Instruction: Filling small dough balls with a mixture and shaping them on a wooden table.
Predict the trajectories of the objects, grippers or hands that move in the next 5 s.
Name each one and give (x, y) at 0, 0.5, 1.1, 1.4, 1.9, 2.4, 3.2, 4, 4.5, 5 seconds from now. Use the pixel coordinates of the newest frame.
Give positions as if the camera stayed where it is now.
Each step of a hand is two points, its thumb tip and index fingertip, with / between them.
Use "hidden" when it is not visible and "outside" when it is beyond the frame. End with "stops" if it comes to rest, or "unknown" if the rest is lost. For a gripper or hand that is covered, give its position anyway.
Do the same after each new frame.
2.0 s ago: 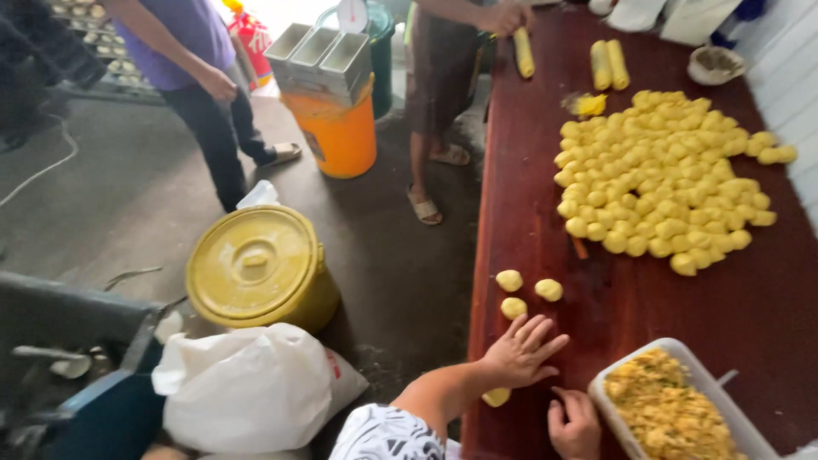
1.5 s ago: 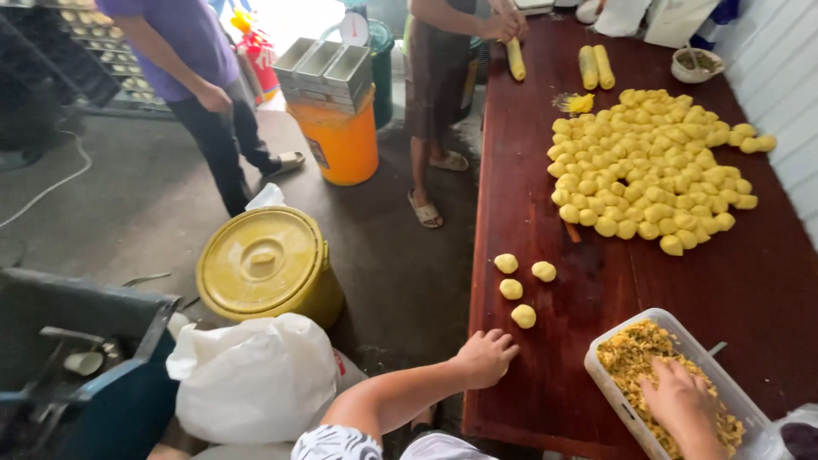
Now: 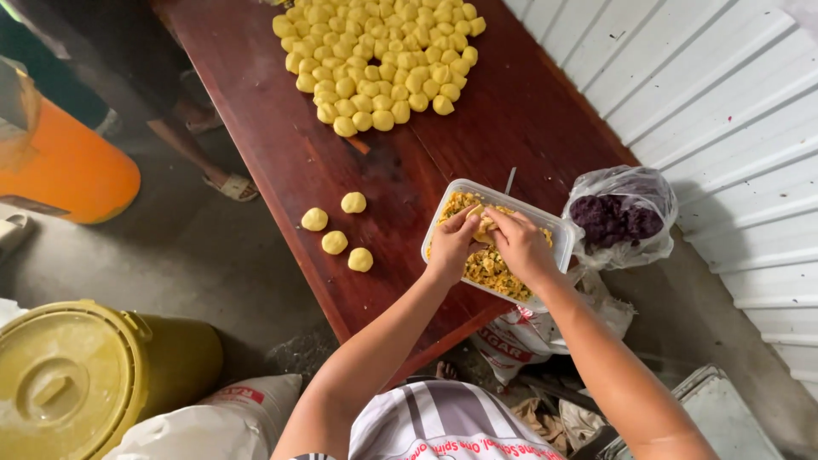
yellow dough ball: (483, 226) (470, 215) (484, 239) (492, 254) (461, 258) (392, 312) (387, 315) (368, 260) (336, 216) (304, 172)
yellow dough ball: hidden hidden hidden hidden hidden hidden hidden hidden (340, 119) (334, 93)
left hand: (473, 214)/(478, 205) (466, 215)/(465, 199) (487, 247)/(482, 224) (489, 255)/(488, 237) (460, 273)/(449, 242) (382, 319)/(382, 309) (381, 321)/(378, 309) (374, 267)/(369, 256) (334, 187)/(311, 157) (350, 101)/(340, 103)
right hand: (493, 229)/(485, 211) (504, 226)/(499, 209) (496, 241)/(497, 218) (502, 255)/(498, 245) (466, 282)/(462, 251) (395, 324)/(387, 297) (392, 311)/(389, 301) unknown

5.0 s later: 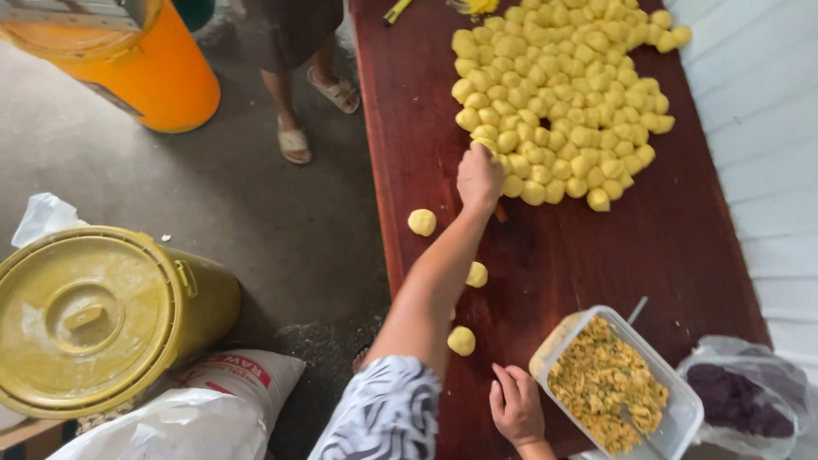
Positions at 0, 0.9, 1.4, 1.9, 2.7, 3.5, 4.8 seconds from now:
yellow dough ball: (484, 147) (468, 435) (469, 437) (447, 403) (587, 374) (566, 355) (492, 345)
left hand: (495, 159)/(482, 155) (502, 389)/(501, 355) (492, 385)/(498, 370) (442, 392)/(444, 385) (581, 362)/(579, 341) (570, 368)/(570, 342) (505, 398)/(490, 352)
right hand: (495, 383)/(496, 366) outside/(550, 452) (572, 387)/(578, 361) (544, 364)/(542, 349) (609, 393)/(607, 370) (601, 364)/(591, 344) (504, 352)/(492, 325)

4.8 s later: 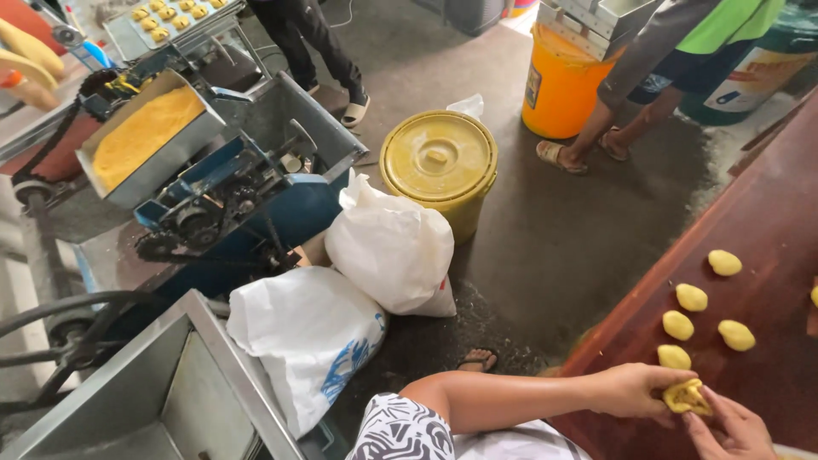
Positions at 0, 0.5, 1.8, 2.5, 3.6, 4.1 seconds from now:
yellow dough ball: (686, 397) (654, 393) (614, 391) (614, 404) (754, 295) (754, 295)
yellow dough ball: hidden hidden hidden outside outside (636, 379)
left hand: (677, 416)/(696, 380) (650, 394)/(654, 384) (603, 390)/(620, 385) (607, 408)/(627, 397) outside (622, 376)/(645, 371)
right hand: (691, 415)/(702, 387) (666, 412)/(665, 397) (617, 403)/(635, 389) (652, 441)/(676, 432) (662, 430)/(677, 429) (667, 433)/(678, 427)

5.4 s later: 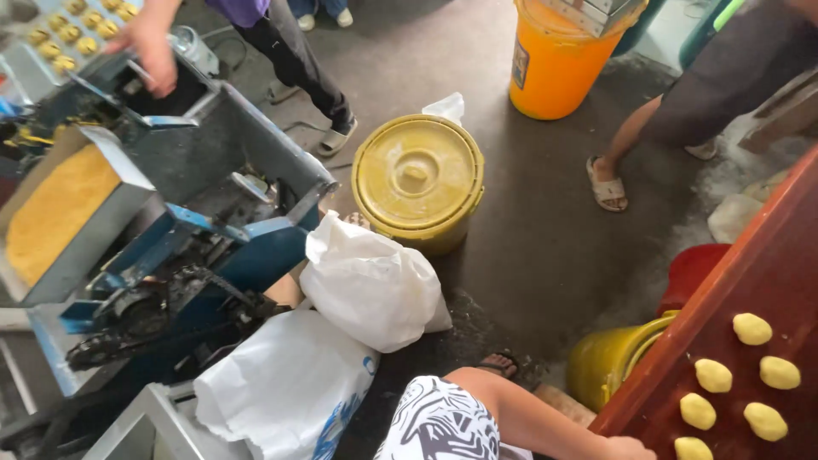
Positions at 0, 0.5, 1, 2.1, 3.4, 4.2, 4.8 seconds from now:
yellow dough ball: hidden (666, 458) outside outside outside outside outside
left hand: outside outside outside outside outside/(685, 453) outside outside/(640, 457)

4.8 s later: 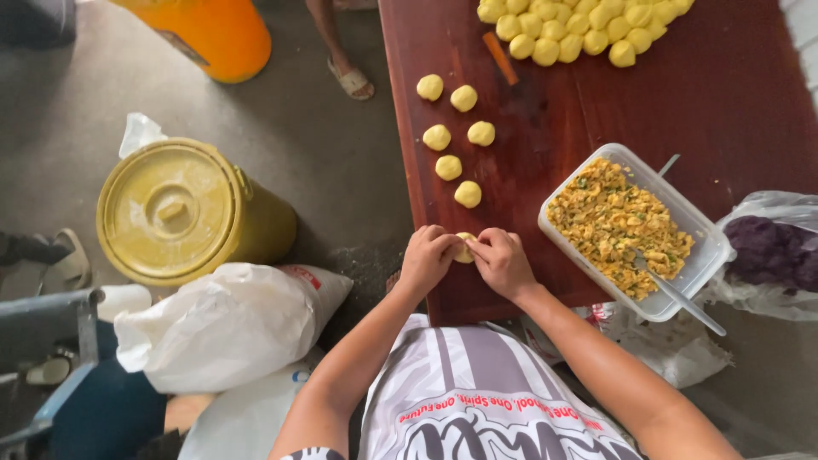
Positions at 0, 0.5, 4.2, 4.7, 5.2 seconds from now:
yellow dough ball: (463, 248) hidden (452, 46) stops
left hand: (458, 247)/(455, 234) (462, 239)/(478, 227) (358, 417)/(336, 401) (365, 351)/(349, 332) (430, 114)/(426, 100)
right hand: (473, 249)/(471, 240) (502, 227)/(506, 210) (458, 317)/(454, 313) (484, 274)/(478, 269) (505, 207)/(511, 193)

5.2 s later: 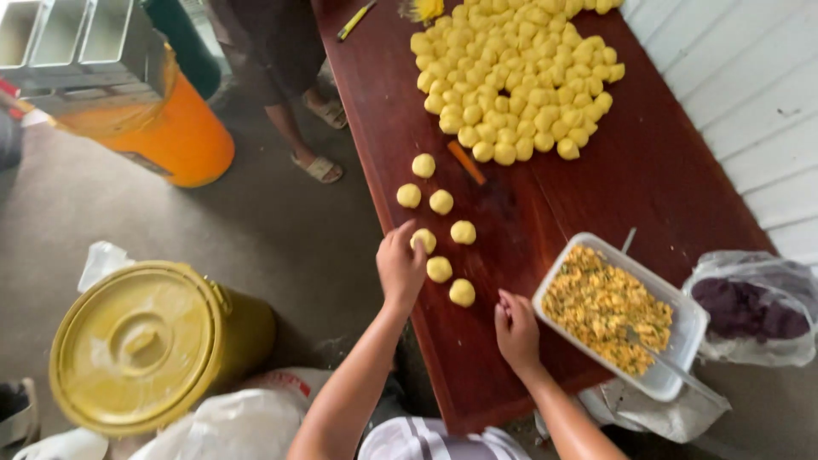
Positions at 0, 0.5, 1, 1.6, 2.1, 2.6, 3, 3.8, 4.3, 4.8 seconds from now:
yellow dough ball: hidden hidden (464, 296) (466, 347) (462, 349) (459, 350) (456, 351) (595, 295) (588, 284) (612, 298)
left hand: (419, 235)/(412, 223) (464, 121)/(442, 124) (463, 286)/(457, 266) (466, 356)/(463, 332) (504, 323)/(493, 284) (479, 330)/(490, 313) (443, 348)/(450, 334) (584, 289)/(585, 273) (587, 288)/(579, 263) (614, 310)/(610, 274)
right hand: (499, 306)/(502, 292) (489, 309)/(495, 294) (493, 301)/(492, 289) (564, 395)/(557, 384) (586, 415)/(580, 402) (553, 287)/(552, 271) (561, 282)/(557, 278) (610, 301)/(609, 272) (615, 289)/(610, 275) (633, 299)/(621, 285)

